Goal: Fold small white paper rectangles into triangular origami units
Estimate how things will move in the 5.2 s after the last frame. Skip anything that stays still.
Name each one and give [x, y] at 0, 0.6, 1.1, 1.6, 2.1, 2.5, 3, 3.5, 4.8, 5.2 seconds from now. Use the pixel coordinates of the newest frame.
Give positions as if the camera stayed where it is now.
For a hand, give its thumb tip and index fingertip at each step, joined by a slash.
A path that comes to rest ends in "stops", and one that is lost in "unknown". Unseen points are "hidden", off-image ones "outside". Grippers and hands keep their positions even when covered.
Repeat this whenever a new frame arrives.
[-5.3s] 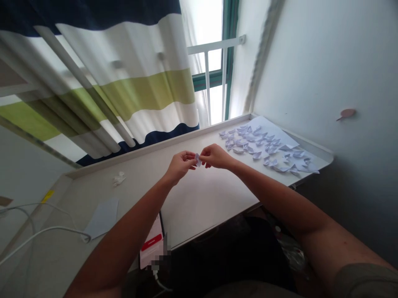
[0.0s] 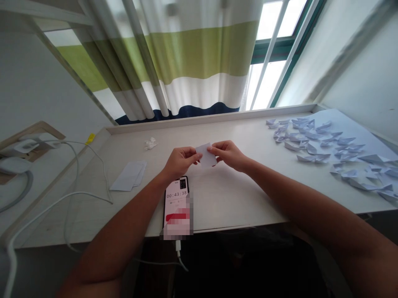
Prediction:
left hand: [208, 157]/[203, 158] [209, 160]/[205, 162] [207, 155]/[203, 158] [209, 156]/[204, 158] [210, 156]/[206, 158] [209, 155]/[203, 157] [213, 160]/[208, 160] [209, 157]/[207, 154] [210, 166]/[206, 170] [210, 157]/[203, 160]
right hand: [206, 148]/[206, 156] [210, 148]/[212, 159] [207, 147]/[208, 160] [211, 154]/[213, 164] [213, 149]/[214, 159] [211, 156]/[212, 162] [209, 159]/[210, 162] [212, 154]/[206, 152] [206, 158]/[210, 165] [209, 153]/[208, 163]

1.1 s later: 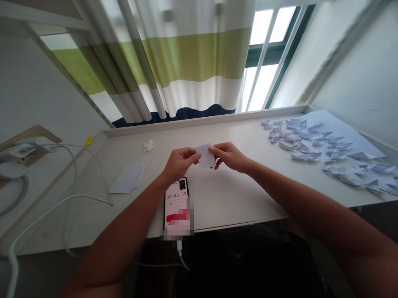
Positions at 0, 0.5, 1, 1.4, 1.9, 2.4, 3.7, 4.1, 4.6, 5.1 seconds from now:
left hand: [206, 156]/[201, 159] [207, 157]/[202, 159] [209, 157]/[205, 159] [207, 156]/[201, 158] [211, 161]/[207, 161] [208, 158]/[206, 156] [209, 167]/[205, 171] [209, 158]/[202, 161] [209, 160]/[206, 161] [211, 160]/[206, 162]
right hand: [206, 148]/[207, 161] [210, 155]/[211, 165] [211, 150]/[212, 160] [209, 157]/[210, 163] [207, 160]/[208, 163] [210, 155]/[204, 154] [205, 159]/[209, 165] [208, 154]/[207, 164] [206, 156]/[211, 167] [207, 155]/[207, 161]

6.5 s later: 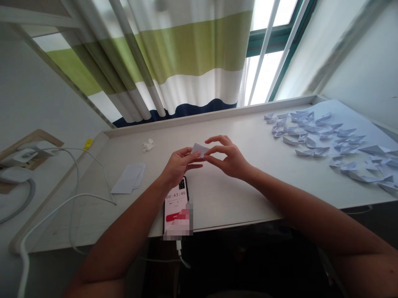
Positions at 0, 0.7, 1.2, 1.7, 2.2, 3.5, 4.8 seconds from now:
small white paper sheet: [200, 151] [201, 156] [205, 158] [207, 159] [206, 158] [209, 161] [207, 149]
left hand: [204, 151]/[203, 151] [207, 156]/[204, 156] [212, 160]/[208, 160] [212, 161]/[212, 162] [208, 155]/[206, 155] [211, 161]/[208, 159] [207, 154]/[203, 151]

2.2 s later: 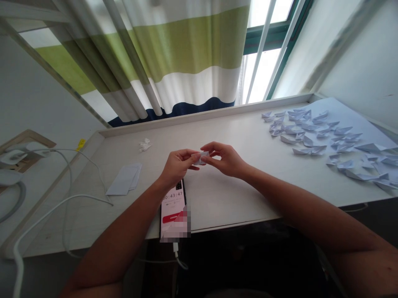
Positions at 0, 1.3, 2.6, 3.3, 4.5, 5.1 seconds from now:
small white paper sheet: [203, 157] [205, 161] [204, 148] [206, 148] [203, 152] [205, 152]
right hand: [199, 158]/[200, 153] [202, 156]/[205, 158] [200, 156]/[200, 157] [200, 152]/[207, 148] [199, 152]/[209, 161] [199, 158]/[205, 158]

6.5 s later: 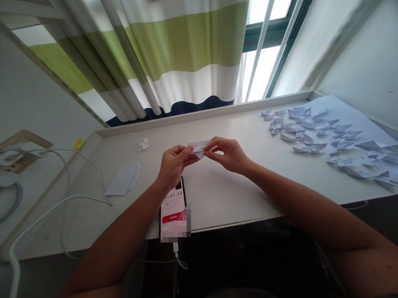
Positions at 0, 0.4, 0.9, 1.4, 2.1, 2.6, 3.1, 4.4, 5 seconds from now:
small white paper sheet: [199, 149] [199, 152] [202, 154] [203, 154] [199, 148] [204, 151] [206, 154] [201, 152] [201, 149]
left hand: [197, 147]/[192, 152] [204, 154]/[189, 150] [202, 152]/[194, 143] [205, 155]/[196, 148] [197, 152]/[197, 144] [199, 155]/[203, 151] [201, 158]/[203, 155] [202, 157]/[198, 143] [202, 151]/[199, 152]

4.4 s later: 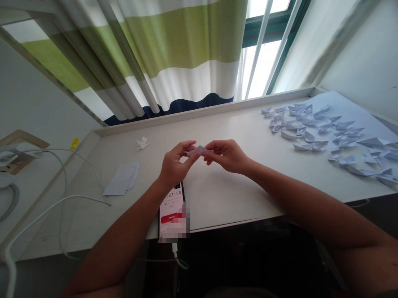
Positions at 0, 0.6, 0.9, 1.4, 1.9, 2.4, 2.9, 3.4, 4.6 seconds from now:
left hand: [200, 155]/[197, 141] [200, 150]/[198, 151] [203, 156]/[199, 156] [201, 151]/[198, 148] [202, 154]/[200, 151] [203, 154]/[201, 151] [204, 152]/[199, 150] [204, 156]/[199, 151] [197, 149]/[191, 147]
right hand: [200, 155]/[201, 156] [202, 151]/[204, 147] [203, 154]/[202, 153] [205, 150]/[202, 147] [206, 152]/[203, 155] [199, 153]/[202, 153] [201, 154]/[198, 155] [199, 155]/[200, 157] [202, 147]/[203, 147]

